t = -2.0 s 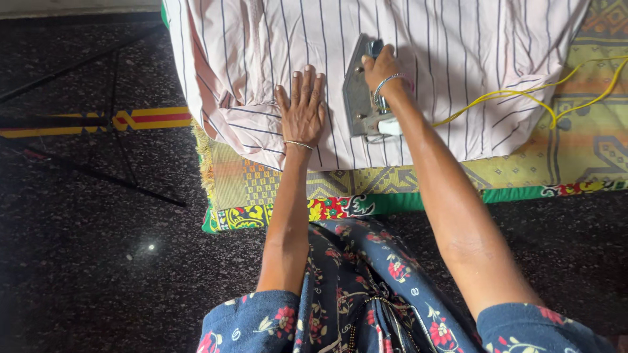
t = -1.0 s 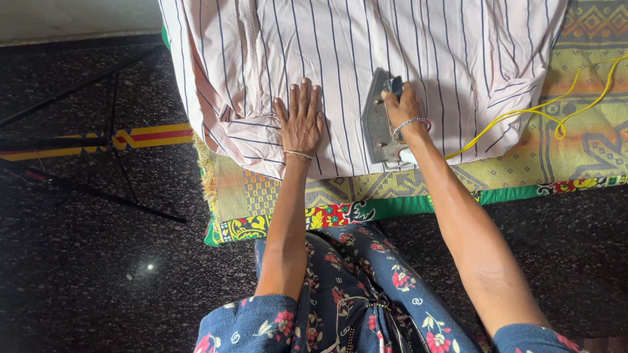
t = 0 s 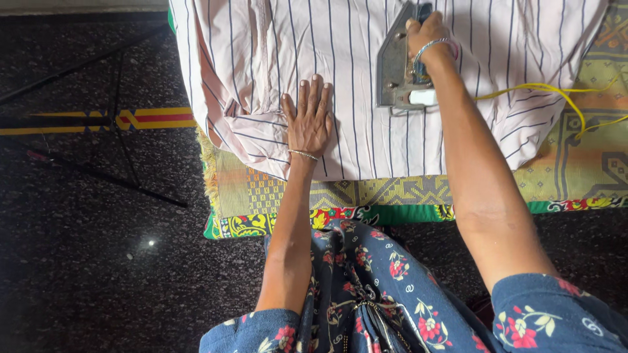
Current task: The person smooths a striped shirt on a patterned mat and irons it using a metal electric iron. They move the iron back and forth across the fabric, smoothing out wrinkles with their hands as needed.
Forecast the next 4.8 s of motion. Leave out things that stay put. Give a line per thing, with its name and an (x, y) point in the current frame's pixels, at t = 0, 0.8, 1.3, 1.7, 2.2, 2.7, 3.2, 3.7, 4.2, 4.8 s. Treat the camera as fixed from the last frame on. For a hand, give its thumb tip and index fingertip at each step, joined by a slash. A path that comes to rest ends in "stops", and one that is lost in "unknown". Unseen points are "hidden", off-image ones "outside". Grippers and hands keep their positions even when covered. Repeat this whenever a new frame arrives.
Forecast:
metal electric iron: (405, 61) (424, 140) (434, 154) (436, 144) (435, 123) (437, 74) (438, 63) (442, 110) (458, 142) (460, 103)
left hand: (327, 113)/(326, 82) (329, 116)/(327, 86) (367, 123)/(373, 90) (392, 121)/(396, 92) (385, 115)/(387, 85) (384, 112)/(385, 82) (380, 113)/(382, 82) (382, 113)/(385, 83) (384, 119)/(387, 89) (385, 117)/(386, 87)
right hand: (410, 21)/(427, 25) (427, 114)/(442, 118) (437, 128)/(455, 129) (438, 118)/(455, 118) (435, 95)/(451, 96) (442, 38)/(459, 38) (441, 26)/(460, 24) (446, 81)/(466, 79) (462, 116)/(479, 116) (467, 72)/(483, 72)

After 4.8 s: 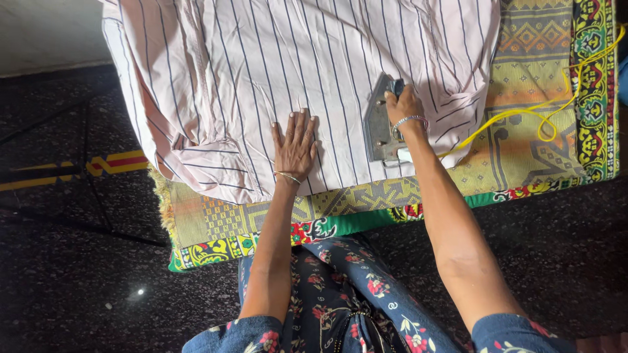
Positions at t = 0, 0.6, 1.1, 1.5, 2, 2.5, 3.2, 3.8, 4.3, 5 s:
metal electric iron: (388, 122) (384, 114) (383, 155) (356, 190) (284, 207) (280, 206) (352, 183) (346, 171) (353, 164) (359, 148)
left hand: (316, 142)/(313, 115) (326, 150)/(318, 124) (271, 189)/(262, 166) (216, 216)/(197, 204) (195, 214)/(191, 221) (193, 213)/(189, 219) (218, 198)/(207, 189) (263, 184)/(252, 161) (264, 182)/(252, 159) (263, 178)/(251, 154)
right hand: (388, 94)/(403, 93) (380, 87)/(397, 83) (368, 139)/(382, 130) (340, 182)/(350, 167) (270, 219)/(266, 200) (269, 219)/(265, 201) (339, 192)/(341, 174) (327, 169)/(334, 155) (341, 144)/(354, 136) (350, 127)/(366, 122)

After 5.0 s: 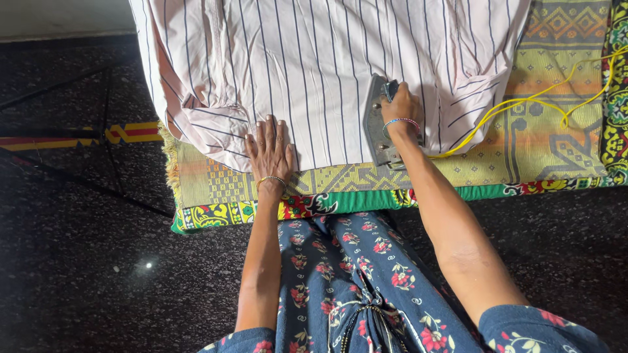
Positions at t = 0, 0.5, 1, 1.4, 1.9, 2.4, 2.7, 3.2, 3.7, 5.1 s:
metal electric iron: (389, 123) (396, 133) (419, 110) (435, 93) (447, 42) outside outside outside outside outside
left hand: (290, 146)/(280, 120) (296, 138)/(287, 110) (325, 106)/(321, 78) (327, 102)/(324, 74) (331, 98)/(326, 69) (330, 94)/(325, 64) (329, 91)/(324, 61) (346, 49)/(337, 22) outside unknown
right hand: (382, 99)/(398, 95) (384, 110)/(396, 108) (414, 88)/(432, 89) (436, 65)/(453, 76) (449, 7)/(470, 13) outside outside outside outside outside

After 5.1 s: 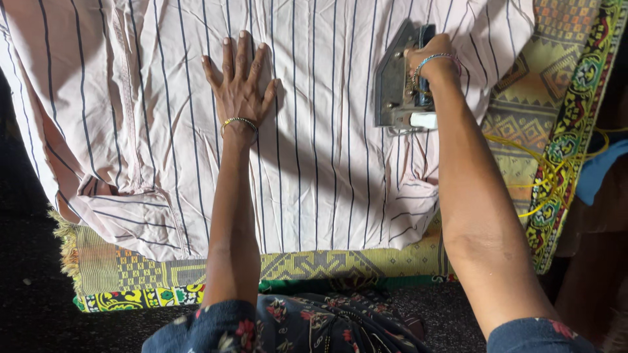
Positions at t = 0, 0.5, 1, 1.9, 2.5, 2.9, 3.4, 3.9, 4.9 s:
metal electric iron: (406, 80) (390, 153) (365, 190) (349, 128) (347, 87) (347, 64) (348, 35) (354, 12) (342, 79)
right hand: (406, 53)/(415, 63) (385, 129)/(396, 138) (351, 175)/(366, 168) (343, 100)/(362, 99) (343, 53)/(362, 53) (344, 29)/(363, 31) outside/(365, 2) outside (327, 52)/(348, 46)

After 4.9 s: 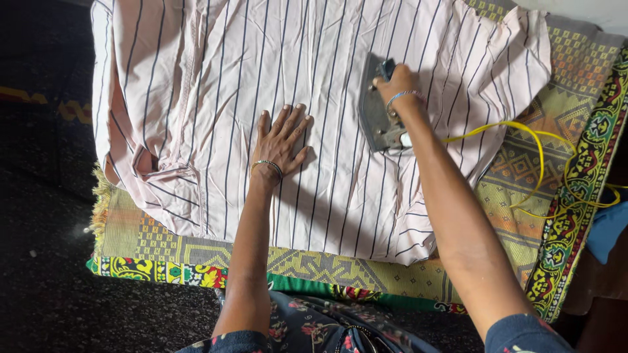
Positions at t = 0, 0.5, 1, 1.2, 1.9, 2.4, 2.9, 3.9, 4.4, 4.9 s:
metal electric iron: (384, 106) (377, 107) (380, 70) (384, 57) (397, 33) (376, 82) (359, 154) (362, 98) (370, 61) (358, 98)
left hand: (309, 148)/(310, 116) (299, 150)/(298, 120) (248, 128)/(243, 97) (250, 123)/(243, 91) (249, 111)/(237, 77) (254, 120)/(240, 87) (261, 123)/(247, 93) (261, 128)/(248, 96) (262, 126)/(251, 94) (272, 133)/(271, 102)
right hand: (375, 80)/(394, 78) (375, 75)/(392, 77) (379, 36)/(397, 38) (384, 23)/(403, 25) outside (374, 53)/(387, 60) (355, 129)/(367, 137) (366, 66)/(380, 75) (377, 23)/(392, 29) unknown

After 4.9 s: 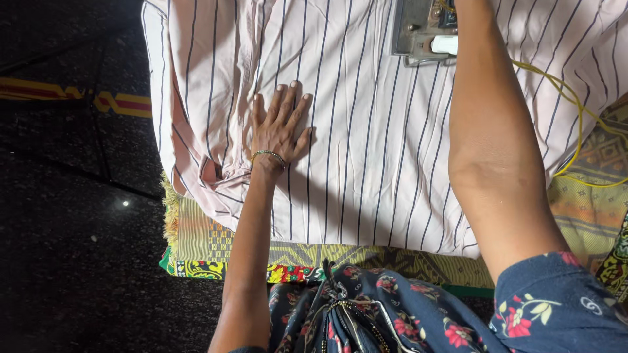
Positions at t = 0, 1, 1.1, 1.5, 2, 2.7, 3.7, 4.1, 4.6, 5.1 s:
metal electric iron: (402, 82) (375, 164) (372, 162) (368, 131) (363, 95) (366, 66) (374, 10) outside (364, 46) (364, 118)
left hand: (309, 130)/(306, 96) (308, 149)/(302, 117) (300, 156)/(292, 123) (292, 140)/(285, 105) (290, 141)/(283, 107) (288, 136)/(281, 102) (308, 57)/(308, 17) (307, 59)/(307, 19) (295, 55)/(300, 16) (284, 76)/(279, 41)

